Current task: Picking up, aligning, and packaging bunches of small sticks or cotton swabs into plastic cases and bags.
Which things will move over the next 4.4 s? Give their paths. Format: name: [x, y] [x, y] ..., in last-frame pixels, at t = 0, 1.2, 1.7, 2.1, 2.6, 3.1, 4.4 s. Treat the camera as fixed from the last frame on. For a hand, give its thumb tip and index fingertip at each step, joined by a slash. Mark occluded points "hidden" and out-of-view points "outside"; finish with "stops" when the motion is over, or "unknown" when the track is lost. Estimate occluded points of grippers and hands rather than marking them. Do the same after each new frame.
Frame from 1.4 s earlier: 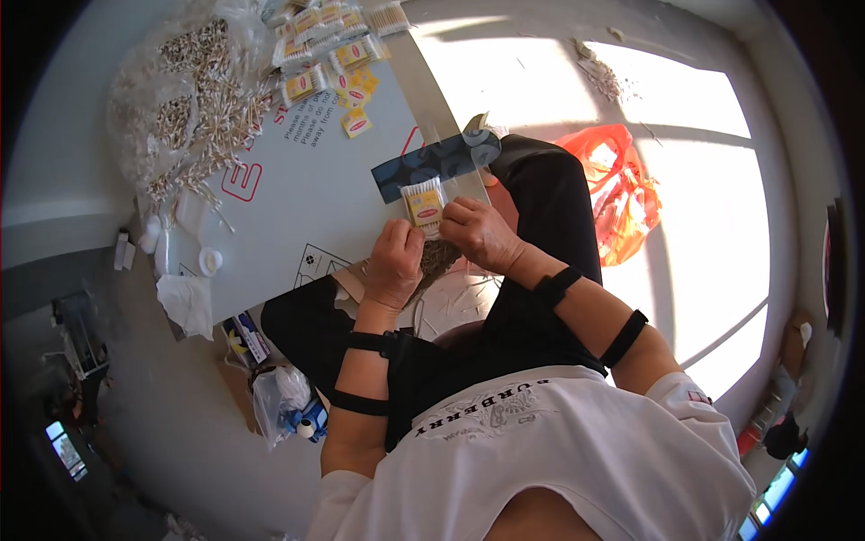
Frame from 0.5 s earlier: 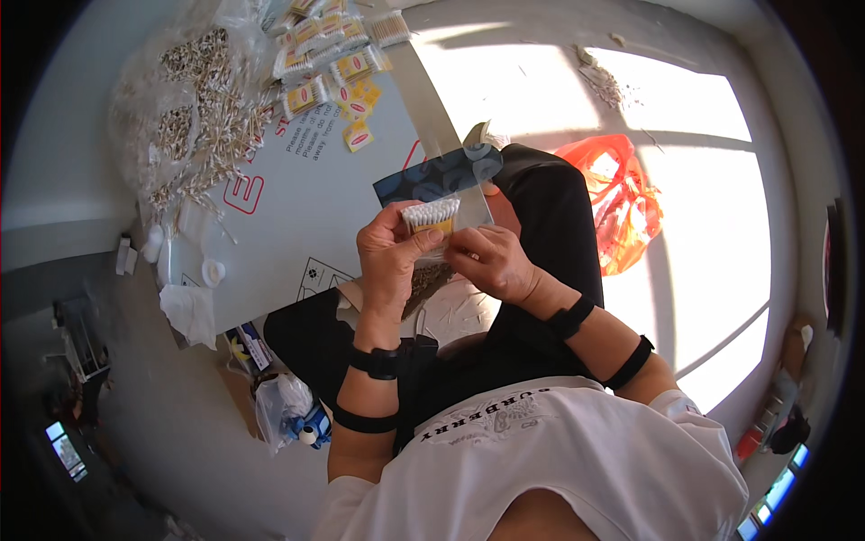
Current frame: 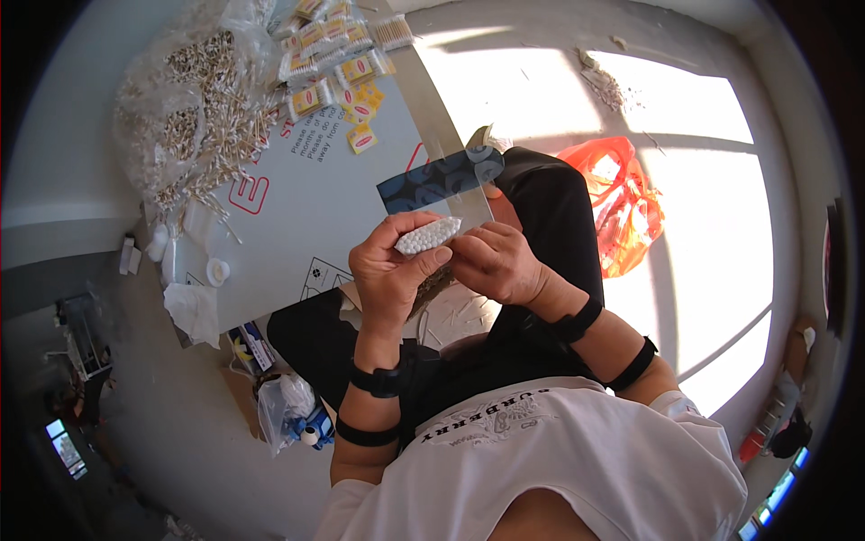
pack of cotton swabs with yellow label: [428, 238] [437, 251] [436, 254] [422, 220] [437, 238] [436, 237] [423, 226]
left hand: [451, 249]/[434, 222] [461, 254]/[447, 231] [462, 259]/[445, 232] [431, 222]/[415, 197] [419, 236]/[420, 225] [418, 226]/[417, 224] [393, 223]/[395, 216]
right hand: [465, 274]/[462, 265] [466, 278]/[464, 271] [465, 279]/[465, 274] [462, 269]/[457, 257] [448, 225]/[453, 217] [446, 218]/[450, 215] [435, 201]/[438, 201]

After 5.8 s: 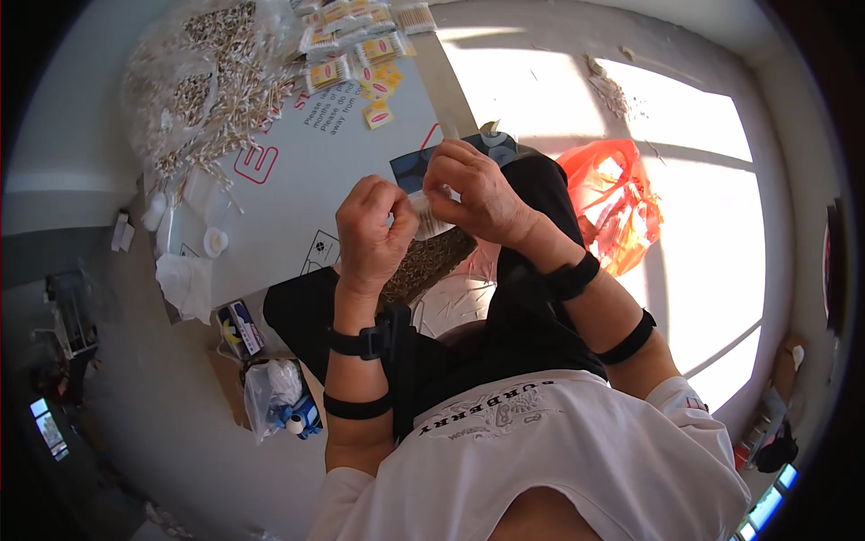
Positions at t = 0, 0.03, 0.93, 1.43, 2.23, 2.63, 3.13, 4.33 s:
pack of cotton swabs with yellow label: [428, 215] [429, 216] [407, 210] [411, 199] [397, 195] [398, 201] [400, 202] [400, 192]
left hand: [401, 205]/[397, 205] [399, 206]/[396, 206] [373, 209]/[372, 206] [418, 243]/[406, 197] [391, 210]/[376, 203] [411, 216]/[390, 193] [410, 212]/[394, 193] [397, 207]/[386, 191]
right hand: [431, 196]/[436, 188] [435, 195]/[440, 188] [431, 194]/[434, 186] [457, 213]/[454, 205] [410, 204]/[423, 192] [404, 214]/[402, 197] [406, 215]/[403, 195] [410, 203]/[407, 181]

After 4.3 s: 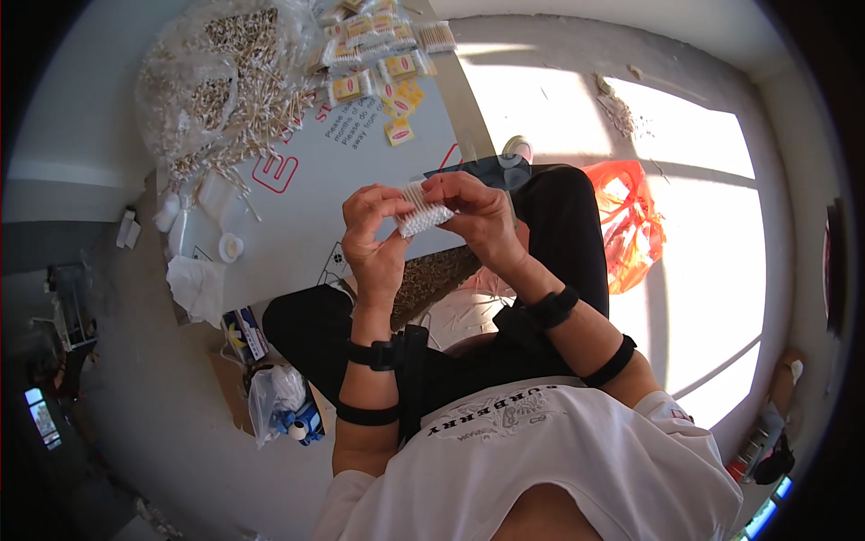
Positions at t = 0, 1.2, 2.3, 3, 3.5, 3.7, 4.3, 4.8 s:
pack of cotton swabs with yellow label: [422, 210] [428, 216] [433, 204] [424, 224] [424, 208] [429, 201] [431, 211] outside
left hand: [418, 224]/[409, 208] [437, 228]/[421, 211] [425, 228]/[408, 216] [419, 216]/[412, 208] [437, 232]/[437, 223] [422, 214]/[421, 209] [403, 209]/[401, 205] [349, 217]/[347, 214]
right hand: [431, 221]/[430, 200] [437, 227]/[433, 206] [459, 231]/[457, 207] [439, 248]/[442, 245] [441, 220]/[444, 234] [444, 208]/[455, 197] [443, 199]/[445, 191] [364, 2]/outside

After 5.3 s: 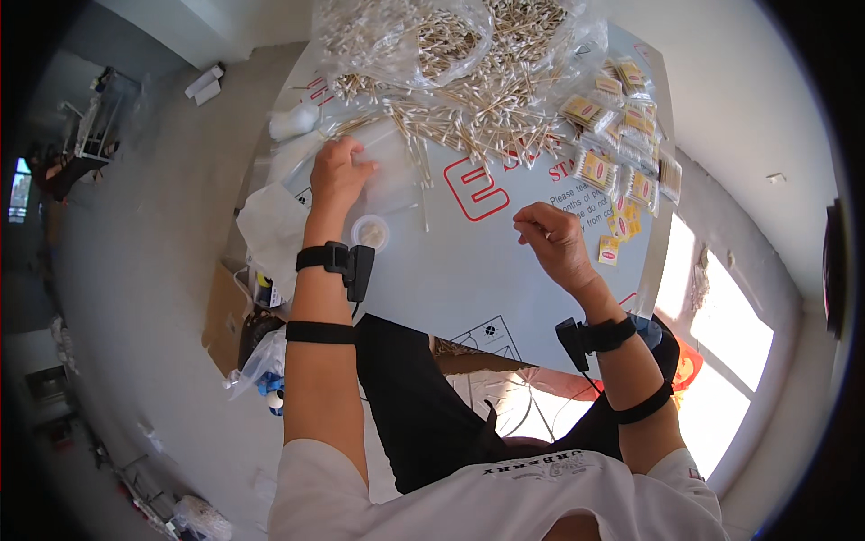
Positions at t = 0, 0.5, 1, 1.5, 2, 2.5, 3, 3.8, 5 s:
small empty clear plastic bag: [383, 162] [445, 177] [474, 187] [515, 238] [565, 309] [630, 357] [652, 356] [653, 338] [645, 334]
left hand: [369, 165]/[361, 161] [413, 200]/[413, 197] [369, 231]/[364, 231] [410, 224]/[402, 217] [560, 307]/[550, 314] [611, 342]/[604, 348] [640, 334]/[640, 334] [645, 311]/[651, 309] [609, 304]/[608, 303]
right hand: [523, 225]/[521, 221] [491, 197]/[484, 194] [493, 191]/[490, 189] [539, 228]/[532, 235] [602, 298]/[602, 299] [624, 349]/[618, 362] [636, 359]/[623, 363] [639, 334]/[634, 336] [622, 336]/[614, 348]

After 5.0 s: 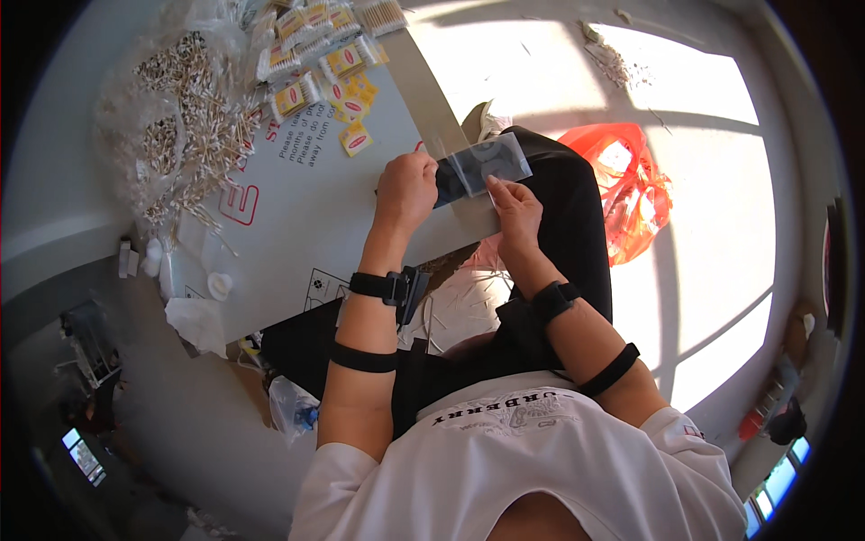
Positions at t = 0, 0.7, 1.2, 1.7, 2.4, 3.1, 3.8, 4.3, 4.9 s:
small empty clear plastic bag: [489, 164] [513, 150] [495, 158] [481, 169] stops
small bunch of loose cotton swabs: hidden hidden hidden hidden [223, 152] [248, 154] [281, 178] stops
wooden cotton swab: hidden hidden hidden hidden hidden hidden hidden [304, 207] [349, 213]
left hand: [434, 167]/[436, 166] [476, 143]/[478, 131] [458, 149]/[457, 148] [326, 179]/[310, 167] [276, 177]/[229, 168] [256, 168]/[227, 154] [303, 207]/[271, 191] [302, 223]/[292, 217] [329, 222]/[317, 211]
right hand: [489, 180]/[492, 197] [508, 161]/[507, 172] [468, 186]/[472, 197] [467, 203]/[473, 202] [251, 157]/[249, 151] [269, 136]/[261, 127] [362, 202]/[342, 178] [398, 249]/[387, 228] [369, 207]/[355, 190]

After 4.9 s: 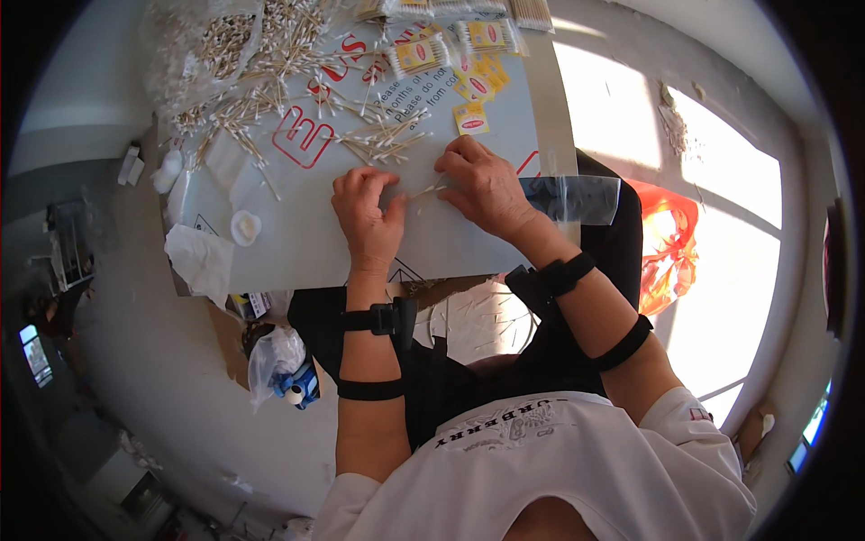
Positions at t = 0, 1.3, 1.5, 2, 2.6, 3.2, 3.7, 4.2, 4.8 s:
wooden cotton swab: hidden [346, 153] [386, 244] [437, 212] hidden hidden hidden hidden hidden
wooden cotton swab: hidden hidden hidden hidden hidden [435, 112] [434, 164] hidden hidden
left hand: [398, 196]/[392, 180] [330, 167]/[325, 167] [377, 244]/[368, 238] [447, 218]/[407, 178] [456, 217]/[428, 164] [447, 183]/[414, 135] [462, 220]/[414, 176] unknown
right hand: [450, 195]/[444, 173] [428, 140]/[430, 141] [437, 146]/[440, 144] [437, 177]/[438, 175] [434, 159]/[436, 145] [442, 121]/[452, 119] [451, 167]/[455, 156] [451, 141]/[456, 135] [455, 177]/[458, 171]

